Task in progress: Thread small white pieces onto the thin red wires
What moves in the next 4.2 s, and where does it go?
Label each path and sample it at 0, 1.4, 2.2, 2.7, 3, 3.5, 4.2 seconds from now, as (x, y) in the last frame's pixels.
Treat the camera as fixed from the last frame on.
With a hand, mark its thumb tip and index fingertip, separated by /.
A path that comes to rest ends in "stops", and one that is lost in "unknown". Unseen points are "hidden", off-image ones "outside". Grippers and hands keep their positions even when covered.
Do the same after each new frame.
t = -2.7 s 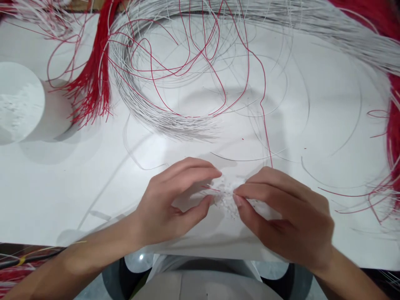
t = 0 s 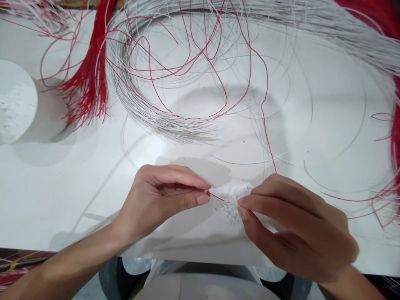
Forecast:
thin red and white wire pair: (225, 200) (224, 207) (239, 187) (234, 189) (230, 194) (228, 193) (225, 197)
small white piece: (207, 192) (221, 206) hidden hidden hidden hidden hidden
left hand: (209, 197)/(213, 192) (218, 208)/(224, 209) (220, 196)/(226, 197) (212, 183)/(214, 186) (206, 184)/(208, 184) (206, 187)/(208, 187) (209, 193)/(206, 174)
right hand: (253, 204)/(245, 222) (239, 206)/(235, 217) (261, 196)/(255, 203) (258, 196)/(252, 204) (257, 199)/(248, 213) (257, 199)/(248, 214) (252, 200)/(246, 217)

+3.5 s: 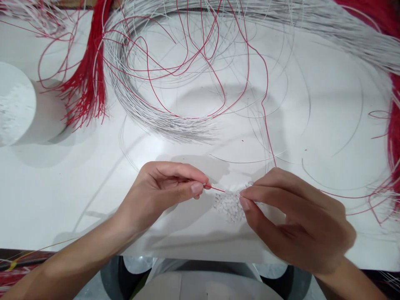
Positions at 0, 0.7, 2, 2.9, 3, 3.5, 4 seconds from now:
left hand: (205, 186)/(207, 186) (208, 191)/(205, 173) (206, 191)/(203, 175) (209, 193)/(206, 176) (209, 193)/(206, 176) (207, 197)/(210, 179) (213, 202)/(223, 179)

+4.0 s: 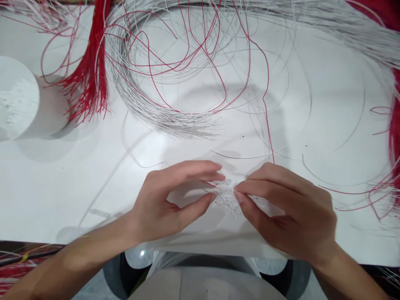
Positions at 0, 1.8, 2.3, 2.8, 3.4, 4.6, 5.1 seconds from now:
thin red and white wire pair: (225, 187) (233, 176) (234, 179) (234, 178) (231, 181) (223, 191) (221, 192)
right hand: (248, 191)/(240, 202) (258, 185)/(254, 193) (260, 187)/(255, 196) (260, 187)/(253, 196) (260, 190)/(251, 199) (253, 193)/(244, 206) (247, 194)/(240, 209)

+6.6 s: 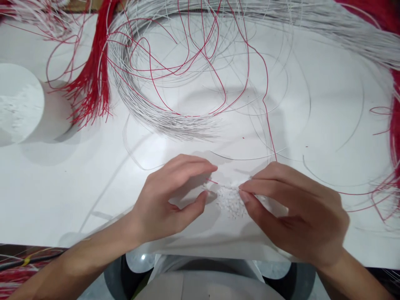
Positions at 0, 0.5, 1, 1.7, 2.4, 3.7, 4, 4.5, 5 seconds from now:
thin red and white wire pair: (226, 187) (229, 181) (224, 191) (222, 192) (221, 194) stops
left hand: (207, 193)/(220, 177) (203, 186)/(212, 190) (206, 186)/(207, 184) (208, 191)/(207, 190) (208, 192)/(209, 187) (205, 192)/(209, 186) (205, 192)/(210, 187) (202, 196)/(212, 179) (202, 195)/(208, 177)
right hand: (252, 193)/(245, 203) (258, 189)/(249, 199) (256, 193)/(246, 210) (251, 194)/(244, 210) (245, 197)/(243, 212) (244, 198)/(241, 212) (243, 198)/(242, 212) (244, 196)/(240, 207) (245, 193)/(237, 199)

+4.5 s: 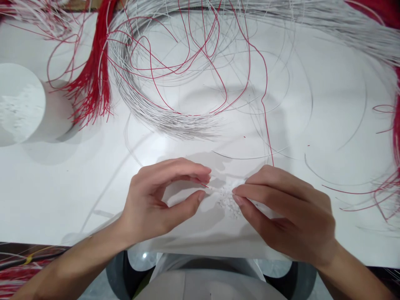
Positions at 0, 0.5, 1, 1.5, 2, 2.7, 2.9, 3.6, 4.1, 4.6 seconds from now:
left hand: (204, 195)/(214, 178) (203, 194)/(210, 176) (201, 196)/(216, 185) (201, 200)/(220, 192) (202, 200)/(220, 192) (204, 197)/(213, 182) (205, 197)/(215, 183) (208, 199)/(221, 194) (207, 194)/(212, 189) (205, 190)/(210, 186)
right hand: (246, 195)/(241, 206) (247, 192)/(239, 198) (234, 201)/(231, 193) (236, 198)/(232, 199) (233, 198)/(231, 199) (236, 196)/(233, 200) (237, 196)/(232, 199) (224, 205)/(222, 199) (232, 198)/(228, 196) (243, 191)/(232, 188)

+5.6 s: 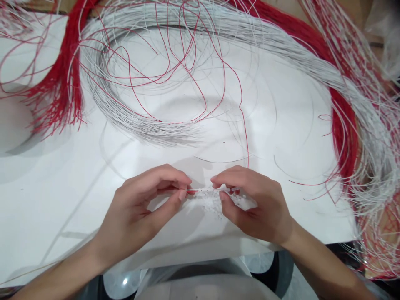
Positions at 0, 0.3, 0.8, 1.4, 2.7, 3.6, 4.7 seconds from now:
thin red and white wire pair: (203, 190) (205, 187) (206, 186) (206, 185) (195, 174) (193, 175) (190, 175)
left hand: (186, 193)/(192, 190) (185, 192)/(189, 187) (184, 191)/(188, 186) (185, 191)/(188, 186) (175, 174)/(172, 168) (177, 177)/(172, 170) (177, 178)/(172, 171)
right hand: (226, 192)/(212, 186) (237, 194)/(217, 181) (239, 189)/(219, 178) (238, 186)/(219, 178) (229, 180)/(208, 165) (221, 180)/(203, 164) (207, 182)/(196, 164)

